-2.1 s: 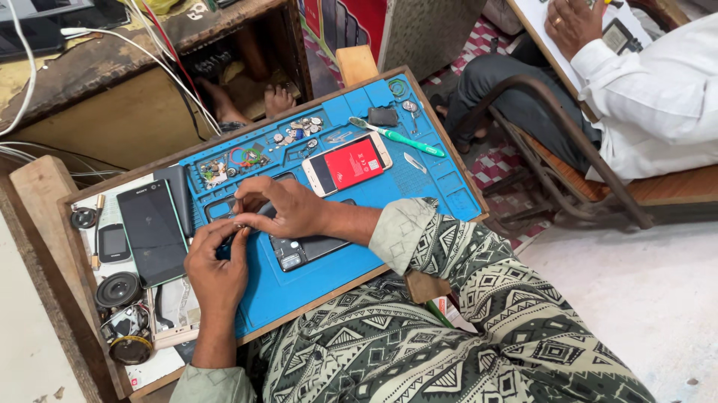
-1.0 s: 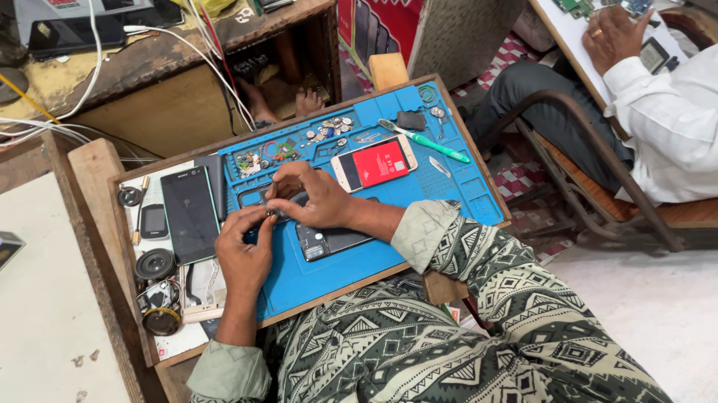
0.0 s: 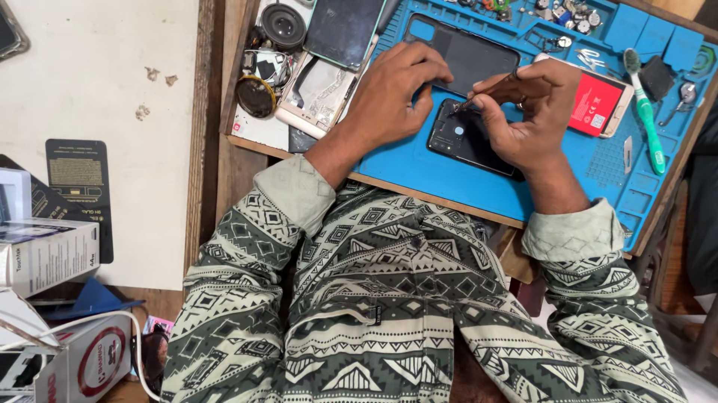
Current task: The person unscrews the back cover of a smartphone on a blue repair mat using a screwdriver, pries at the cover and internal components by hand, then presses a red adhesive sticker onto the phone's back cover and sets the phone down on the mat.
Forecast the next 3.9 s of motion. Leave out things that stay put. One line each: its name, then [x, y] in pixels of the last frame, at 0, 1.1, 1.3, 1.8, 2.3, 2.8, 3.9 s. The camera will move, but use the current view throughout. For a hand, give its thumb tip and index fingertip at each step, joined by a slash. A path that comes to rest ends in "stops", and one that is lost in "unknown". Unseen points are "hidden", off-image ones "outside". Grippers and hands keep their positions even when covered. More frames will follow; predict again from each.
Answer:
copper-colored precision screwdriver: [501, 84] [498, 90] [527, 92] [501, 138] [498, 144] [482, 146] [472, 154]
left hand: [425, 89]/[443, 80] [428, 88]/[445, 82] [435, 103]/[444, 92] [450, 128]/[450, 97] [450, 128]/[452, 98] [452, 131]/[452, 101] [436, 168]/[465, 123]
right hand: [481, 96]/[526, 70] [487, 89]/[537, 69] [510, 99]/[564, 89] [490, 141]/[538, 131] [484, 149]/[527, 139] [463, 164]/[505, 141] [451, 172]/[495, 151]

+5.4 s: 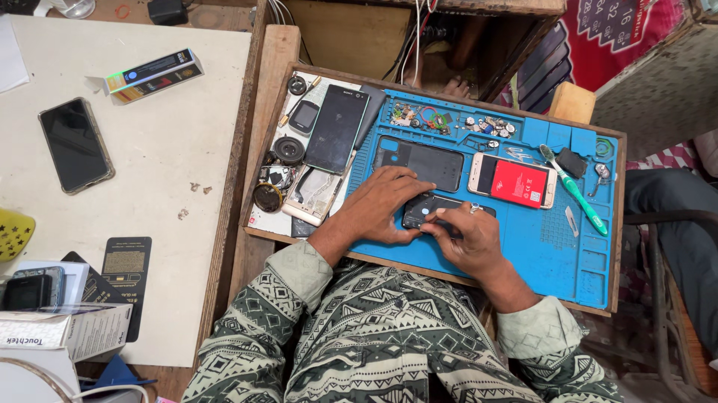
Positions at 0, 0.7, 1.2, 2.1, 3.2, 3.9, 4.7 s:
copper-colored precision screwdriver: [440, 223] [448, 218] [433, 142] [430, 145] [428, 147] [428, 146] [442, 150]
left hand: [415, 233]/[431, 185] [418, 238]/[436, 196] [378, 172]/[380, 132] [404, 181]/[402, 160] [398, 184]/[394, 171] [398, 174]/[393, 168] [407, 175]/[403, 154]
right hand: [421, 228]/[441, 211] [438, 229]/[461, 208] [424, 155]/[442, 131] [414, 159]/[443, 122] [417, 151]/[450, 133] [421, 153]/[445, 132] [436, 155]/[466, 141]

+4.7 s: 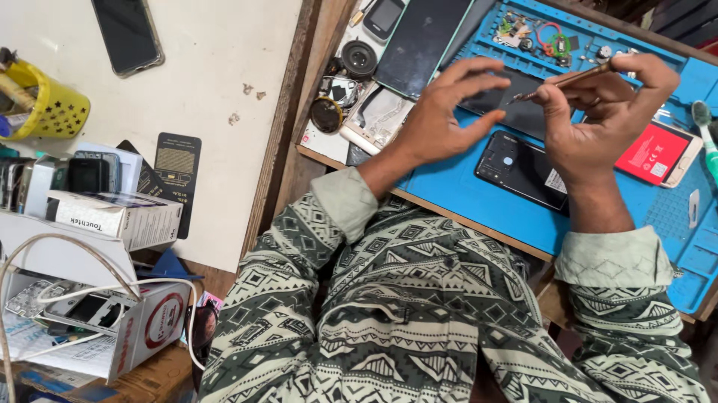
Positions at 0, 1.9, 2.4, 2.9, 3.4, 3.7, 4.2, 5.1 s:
copper-colored precision screwdriver: [567, 82] [655, 44] [664, 41] [699, 43] outside [697, 109] [683, 116] [673, 153]
right hand: [552, 88]/[615, 72] [653, 49]/[644, 51] [662, 51]/[656, 57] [708, 55]/[694, 58] [701, 108]/outside [666, 115]/outside [655, 123]/outside [648, 151]/outside

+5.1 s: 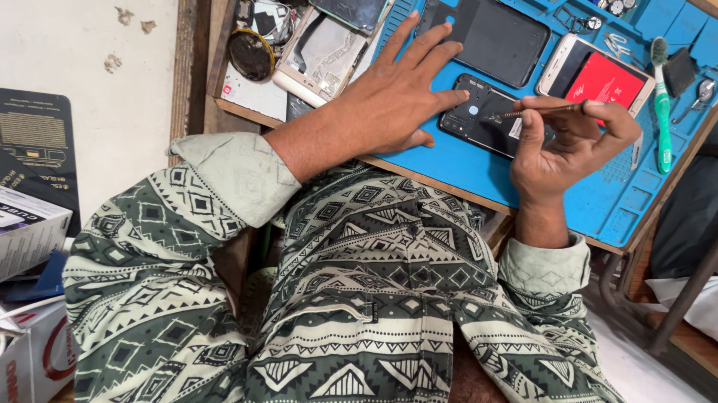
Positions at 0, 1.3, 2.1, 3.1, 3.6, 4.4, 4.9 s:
copper-colored precision screwdriver: [542, 111] [518, 115] [511, 113] [588, 112] [590, 116] [538, 27] [506, 25]
left hand: [423, 146]/[462, 94] [423, 147]/[478, 55] [426, 154]/[473, 65] [446, 49]/outside unknown
right hand: [524, 108]/[583, 105] [480, 119]/[544, 99] [479, 122]/[537, 99] [553, 108]/[629, 108] [564, 123]/[639, 110] [528, 34]/[578, 5] [493, 35]/[546, 6]

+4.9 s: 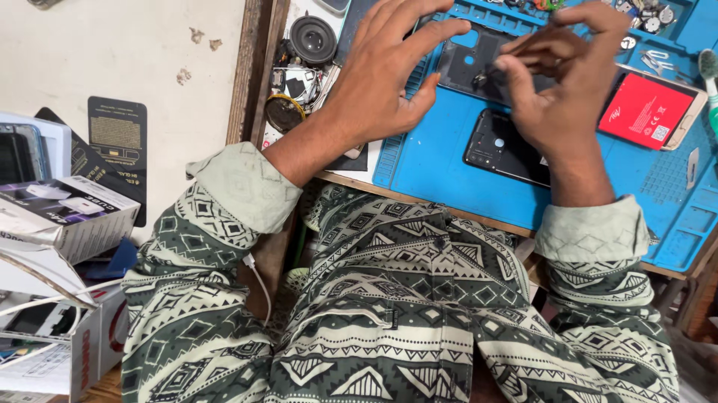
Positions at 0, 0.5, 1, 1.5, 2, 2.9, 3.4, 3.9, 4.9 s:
copper-colored precision screwdriver: [522, 47] [554, 63] [539, 71] [534, 70] [519, 99] [528, 97] [591, 110] [665, 157] [643, 159]
left hand: [431, 74]/[461, 25] [471, 122]/[472, 90] [469, 123]/[467, 101] [463, 114]/[459, 103] [462, 118]/[458, 107] [463, 115]/[461, 103] [460, 148]/[479, 74] [456, 184]/[497, 115] [458, 188]/[470, 125]
right hand: [509, 57]/[565, 28] [537, 83]/[612, 50] [522, 83]/[594, 57] [517, 81]/[585, 58] [493, 103]/[571, 93] [499, 100]/[578, 92] [561, 109]/[605, 94] [660, 154]/[656, 148] [633, 151]/[627, 154]

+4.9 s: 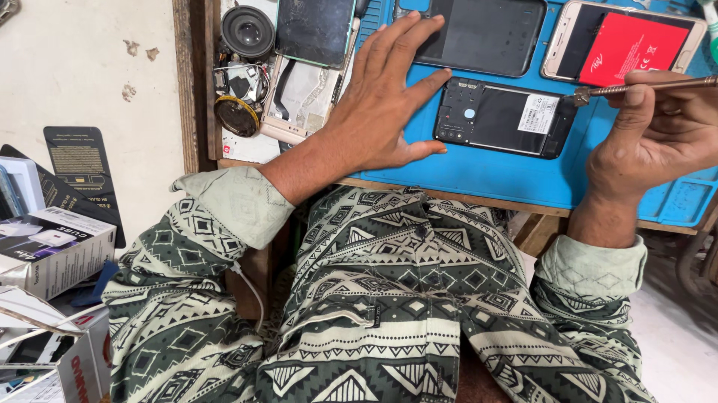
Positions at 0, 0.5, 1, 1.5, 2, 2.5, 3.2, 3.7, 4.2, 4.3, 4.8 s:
copper-colored precision screwdriver: [651, 86] [522, 85] [500, 69] [482, 78] [483, 88] [476, 87] [488, 86] [479, 91] [478, 90] [493, 90] [490, 92]
left hand: [441, 152]/[444, 78] [437, 149]/[447, 79] [442, 146]/[448, 73] [441, 150]/[447, 78] [441, 157]/[446, 84] [441, 159]/[448, 86] [442, 160]/[446, 88] stops
right hand: [638, 78]/[631, 83] [507, 89]/[565, 71] [485, 77]/[542, 55] [464, 99]/[517, 66] [453, 107]/[511, 73] [458, 109]/[505, 79] [463, 108]/[522, 68] [453, 105]/[506, 76] [455, 105]/[506, 77] [457, 108]/[519, 69] [458, 103]/[513, 70]

